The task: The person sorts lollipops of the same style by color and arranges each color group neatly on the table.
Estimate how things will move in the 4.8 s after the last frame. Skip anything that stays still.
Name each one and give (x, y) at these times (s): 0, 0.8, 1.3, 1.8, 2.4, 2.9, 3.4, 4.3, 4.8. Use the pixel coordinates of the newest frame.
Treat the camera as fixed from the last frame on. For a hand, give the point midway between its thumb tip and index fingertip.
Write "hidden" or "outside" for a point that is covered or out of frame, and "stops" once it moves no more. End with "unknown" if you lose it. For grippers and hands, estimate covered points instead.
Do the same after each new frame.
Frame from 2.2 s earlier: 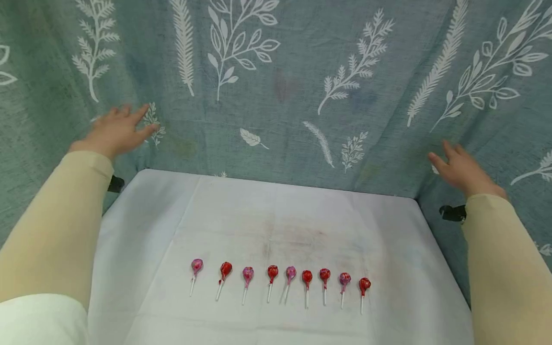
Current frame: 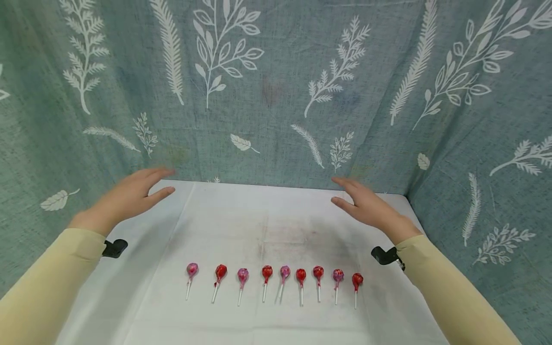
pink lollipop: (191, 271) (191, 271) (191, 271) (193, 270) (218, 227) (247, 204) (256, 199) stops
pink lollipop: (242, 277) (242, 277) (242, 277) (243, 278) (243, 276) (244, 276) (244, 276) (259, 237) (273, 225)
left hand: (165, 183) (176, 227) (181, 255) (187, 268) (213, 225) (242, 202) (249, 197) stops
right hand: (321, 189) (277, 230) (244, 255) (231, 275) (233, 276) (234, 274) (235, 275) (250, 237) (263, 224)

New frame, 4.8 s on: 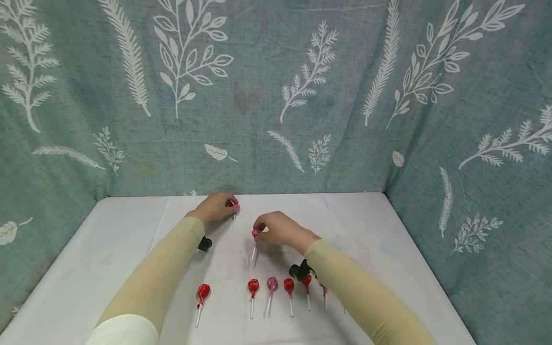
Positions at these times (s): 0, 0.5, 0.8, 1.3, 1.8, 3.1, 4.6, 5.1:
pink lollipop: (255, 235) (268, 224) (270, 218) (262, 208) (256, 208) stops
left hand: (228, 207) (229, 208) (229, 208) (229, 209) (228, 209) (224, 209) (262, 278) (265, 283)
right hand: (244, 235) (256, 223) (258, 217) (250, 210) (245, 209) (252, 210) (315, 267) (313, 276)

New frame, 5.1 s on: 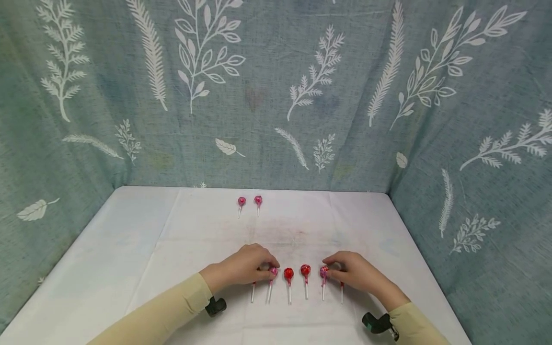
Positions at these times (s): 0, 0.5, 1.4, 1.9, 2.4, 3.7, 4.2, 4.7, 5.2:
pink lollipop: (273, 274) (273, 274) (275, 232) (276, 219) (275, 212) (274, 200) stops
pink lollipop: (324, 274) (325, 274) (324, 274) (323, 275) (323, 275) (324, 275) (325, 268) (328, 249) (330, 238)
left hand: (266, 271) (267, 273) (269, 232) (269, 218) (269, 211) (266, 200) stops
right hand: (313, 267) (312, 271) (312, 272) (311, 272) (311, 272) (312, 272) (314, 265) (317, 246) (318, 234)

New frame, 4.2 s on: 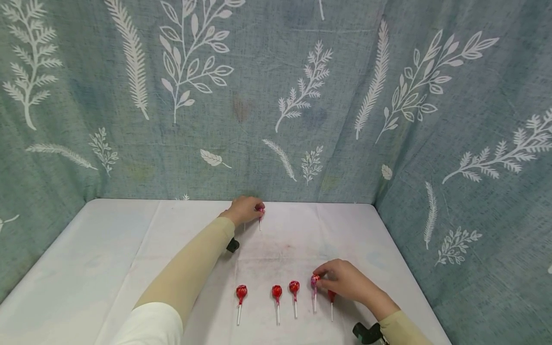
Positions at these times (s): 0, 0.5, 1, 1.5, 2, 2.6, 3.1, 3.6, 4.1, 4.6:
pink lollipop: (315, 283) (318, 263) (319, 251) (314, 236) (303, 226) (288, 217) (280, 214) stops
right hand: (304, 280) (307, 260) (307, 247) (302, 233) (291, 223) (276, 215) (268, 212) (267, 213) (267, 209) (263, 214)

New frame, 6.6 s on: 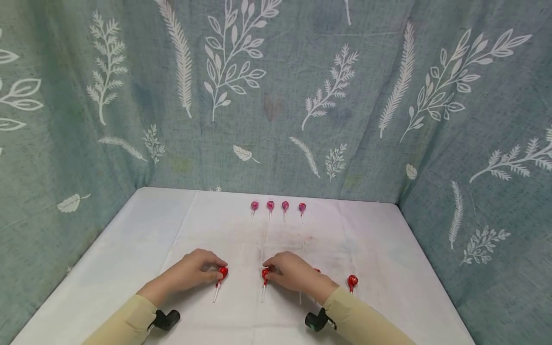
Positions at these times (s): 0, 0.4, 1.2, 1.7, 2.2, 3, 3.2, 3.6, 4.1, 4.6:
red lollipop: (222, 274) (223, 268) (235, 231) (239, 223) stops
red lollipop: (265, 276) (265, 276) (266, 276) (265, 275) (267, 276) (267, 269) (270, 261) (273, 246) (267, 238) (260, 230)
left hand: (216, 270) (217, 264) (228, 228) (233, 219) stops
right hand: (255, 271) (254, 272) (255, 272) (255, 272) (256, 272) (257, 265) (260, 257) (263, 242) (257, 234) (250, 226)

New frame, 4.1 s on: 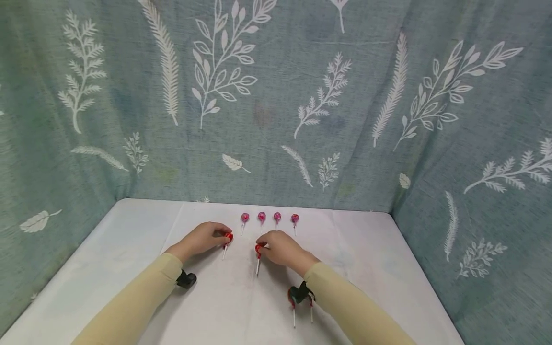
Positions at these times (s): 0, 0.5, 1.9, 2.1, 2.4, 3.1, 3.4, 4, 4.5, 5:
red lollipop: (259, 251) (251, 242) stops
red lollipop: (292, 300) (292, 300) (292, 300) (292, 300) (292, 300) (292, 300) (292, 300) (292, 296) (292, 295) (286, 269)
left hand: (222, 236) (221, 235) (226, 236) (230, 241) (237, 249) (261, 270) (273, 280) (286, 291) (284, 292) (279, 268)
right hand: (248, 247) (240, 238) (251, 242) (259, 245) (273, 250) (301, 267) (305, 276) (297, 287) stops

